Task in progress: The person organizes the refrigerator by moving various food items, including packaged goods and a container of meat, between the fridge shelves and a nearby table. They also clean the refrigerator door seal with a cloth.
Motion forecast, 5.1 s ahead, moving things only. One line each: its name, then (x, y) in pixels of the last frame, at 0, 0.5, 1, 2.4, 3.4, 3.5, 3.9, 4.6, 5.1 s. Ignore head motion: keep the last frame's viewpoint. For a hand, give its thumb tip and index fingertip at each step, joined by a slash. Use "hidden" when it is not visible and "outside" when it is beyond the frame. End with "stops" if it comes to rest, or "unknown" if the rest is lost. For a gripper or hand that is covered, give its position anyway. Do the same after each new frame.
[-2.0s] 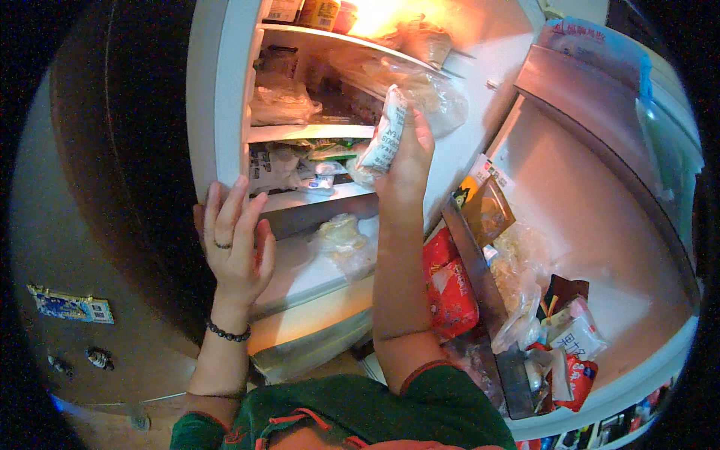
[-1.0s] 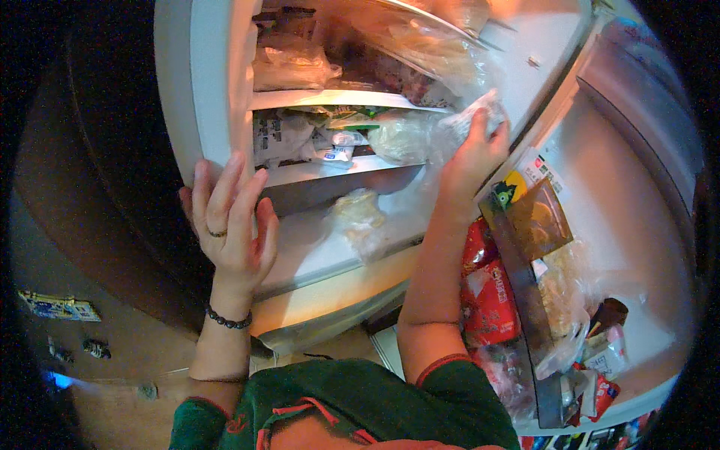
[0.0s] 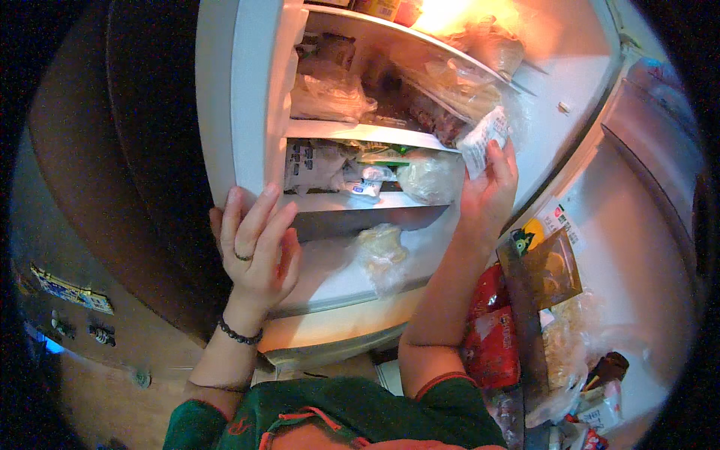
white printed pouch: (481, 139) (531, 78) (526, 84) hidden hidden hidden hidden hidden hidden
left hand: (284, 230)/(291, 207) (284, 235)/(293, 211) (285, 236)/(293, 211) (280, 243)/(288, 220) (335, 274)/(330, 250) (335, 323)/(330, 306) (270, 435)/(265, 433) outside unknown
right hand: (494, 140)/(499, 122) (528, 79)/(549, 80) (527, 88)/(538, 86) outside unknown

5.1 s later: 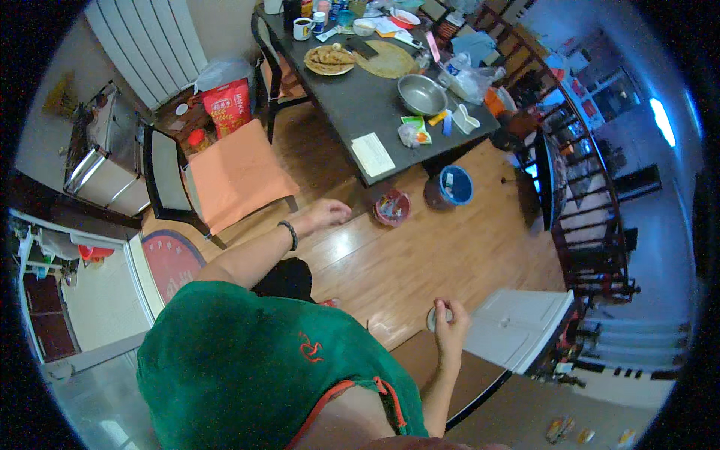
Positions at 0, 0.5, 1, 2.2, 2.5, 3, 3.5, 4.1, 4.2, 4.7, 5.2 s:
white plate of flatbread: (330, 60) (330, 60) (330, 63) (365, 77) (425, 141) (436, 194) outside hidden hidden hidden hidden
left hand: (345, 215)/(349, 212) (328, 96)/(327, 97) (333, 84)/(332, 83) (338, 103)/(345, 102) (378, 149)/(392, 150) (392, 165)/(415, 185) (410, 387)/(408, 407) outside outside unknown
right hand: (441, 302)/(441, 301) (407, 237)/(407, 238) (395, 190)/(395, 192) (400, 217)/(401, 219) (410, 330)/(410, 332) outside outside unknown

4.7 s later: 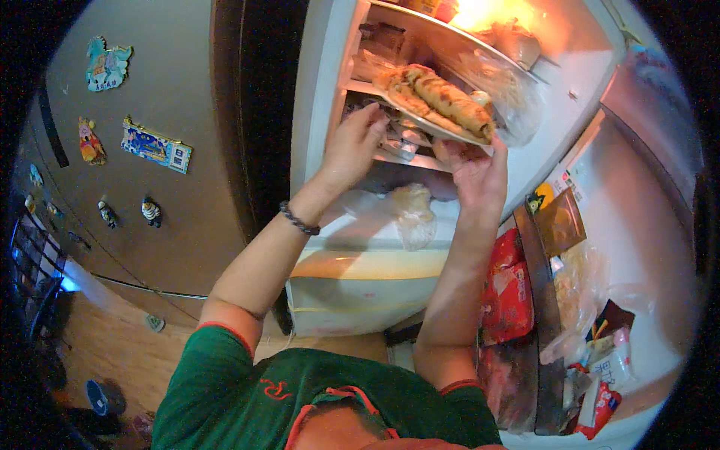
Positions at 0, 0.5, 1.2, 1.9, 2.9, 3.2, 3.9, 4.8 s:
white plate of flatbread: (436, 105) (422, 59) (406, 51) (404, 55) hidden hidden hidden hidden
clear plastic bag of pale bread: (412, 209) (412, 209) (412, 209) (412, 209) (412, 209) (412, 209) (412, 209) (424, 199)
left hand: (387, 123)/(387, 107) (411, 92)/(403, 79) (410, 115)/(414, 104) (417, 104)/(417, 83) (433, 105)/(435, 91) (436, 107)/(431, 99) (398, 174)/(406, 164) (371, 221)/(369, 197)
right hand: (498, 135)/(477, 124) (484, 81)/(472, 74) (440, 61)/(431, 58) (456, 80)/(454, 82) (459, 189)/(460, 184) (459, 209)/(459, 202) (454, 216)/(452, 216) (441, 208)/(435, 196)

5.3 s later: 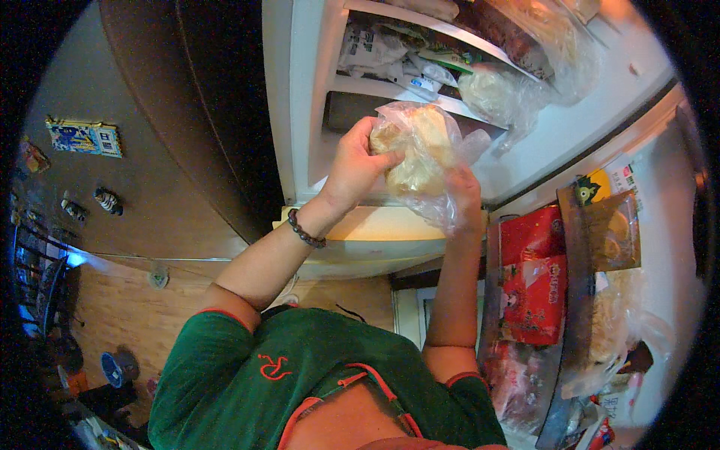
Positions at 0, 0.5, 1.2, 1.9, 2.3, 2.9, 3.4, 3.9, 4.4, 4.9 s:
clear plastic bag of pale bread: (419, 152) (425, 127) hidden hidden hidden hidden hidden hidden hidden hidden
round clear plastic lid: (370, 151) (370, 151) (370, 151) (370, 151) (370, 151) (362, 151) (432, 168) (473, 187) (436, 199) (183, 344)
left hand: (405, 153)/(399, 130) (401, 135)/(388, 107) (368, 208)/(381, 185) (358, 212)/(367, 191) (362, 214)/(372, 193) (353, 212)/(359, 195) (374, 166)/(349, 161) (336, 198)/(331, 183) (243, 304)/(240, 282) (213, 352)/(204, 335)
right hand: (449, 173)/(439, 155) (430, 153)/(458, 132) unknown

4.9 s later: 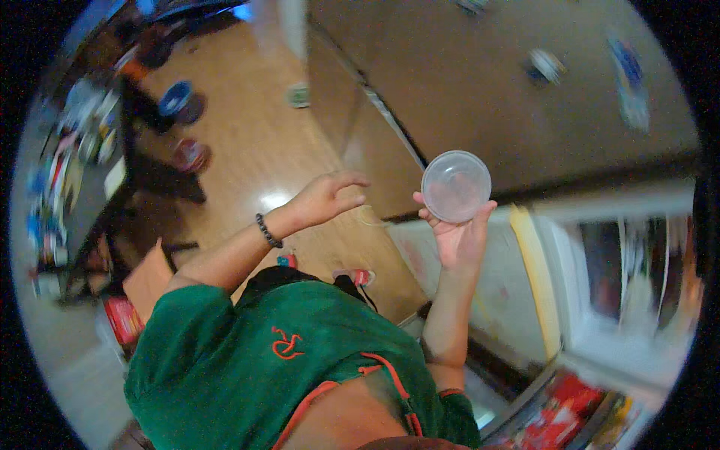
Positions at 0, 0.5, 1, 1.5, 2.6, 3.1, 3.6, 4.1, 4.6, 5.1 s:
round clear plastic lid: (456, 187) (173, 169) (127, 185) (87, 189) hidden hidden hidden hidden hidden hidden
pale purple cleaning cloth: hidden (102, 154) (102, 154) (101, 154) (398, 224) (524, 249) (581, 322) (560, 212) (584, 287) (557, 229)
left hand: (361, 204)/(367, 185) (190, 166)/(203, 162) (128, 193)/(131, 193) (115, 166)/(111, 170) (394, 214)/(395, 212) (507, 232)/(508, 229) (506, 256)/(515, 252) (498, 243)/(502, 243) (507, 203)/(508, 204) (504, 200)/(505, 201)
right hand: (499, 208)/(458, 176) (215, 180)/(191, 159) (182, 146)/(175, 139) (175, 144)/(173, 138) (400, 233)/(414, 224) (510, 252)/(520, 245) (584, 315)/(589, 314) (548, 214)/(551, 211) (565, 286)/(573, 282) (527, 232)/(533, 220)

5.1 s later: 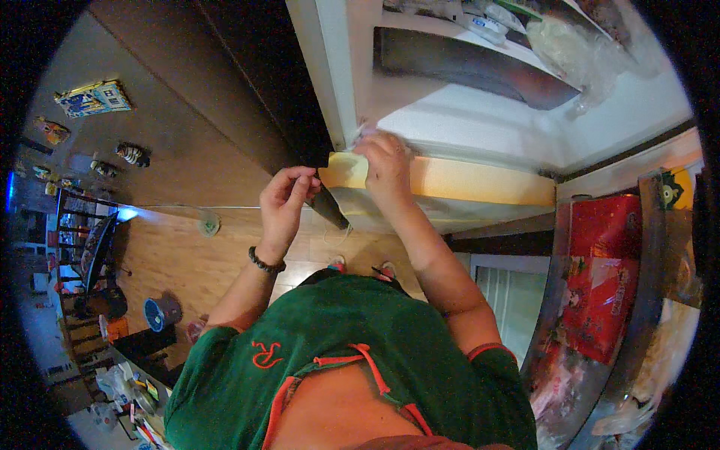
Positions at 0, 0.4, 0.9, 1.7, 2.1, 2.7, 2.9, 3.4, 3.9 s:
pale purple cleaning cloth: (366, 136) (406, 149) (392, 185) (284, 232) (513, 209) (320, 244) (439, 199) (498, 199) (456, 199)
small fridge door with yellowed top edge: (441, 179) (441, 179) (441, 179) (441, 179) (441, 179) (441, 179) (441, 179) (426, 202) (425, 215)
left hand: (305, 179)/(311, 173) (309, 180)/(315, 174) (379, 205)/(386, 188) (238, 199)/(247, 190) (303, 198)/(312, 192) (309, 169)/(321, 162) (329, 179)/(328, 162) (346, 198)/(330, 184) (334, 214)/(330, 212)
right hand: (372, 155)/(358, 144) (404, 159)/(398, 150) (397, 196)/(397, 170) (299, 230)/(282, 214) (526, 186)/(528, 177) (330, 229)/(322, 219) (449, 180)/(458, 168) (516, 185)/(520, 170) (452, 187)/(456, 180)

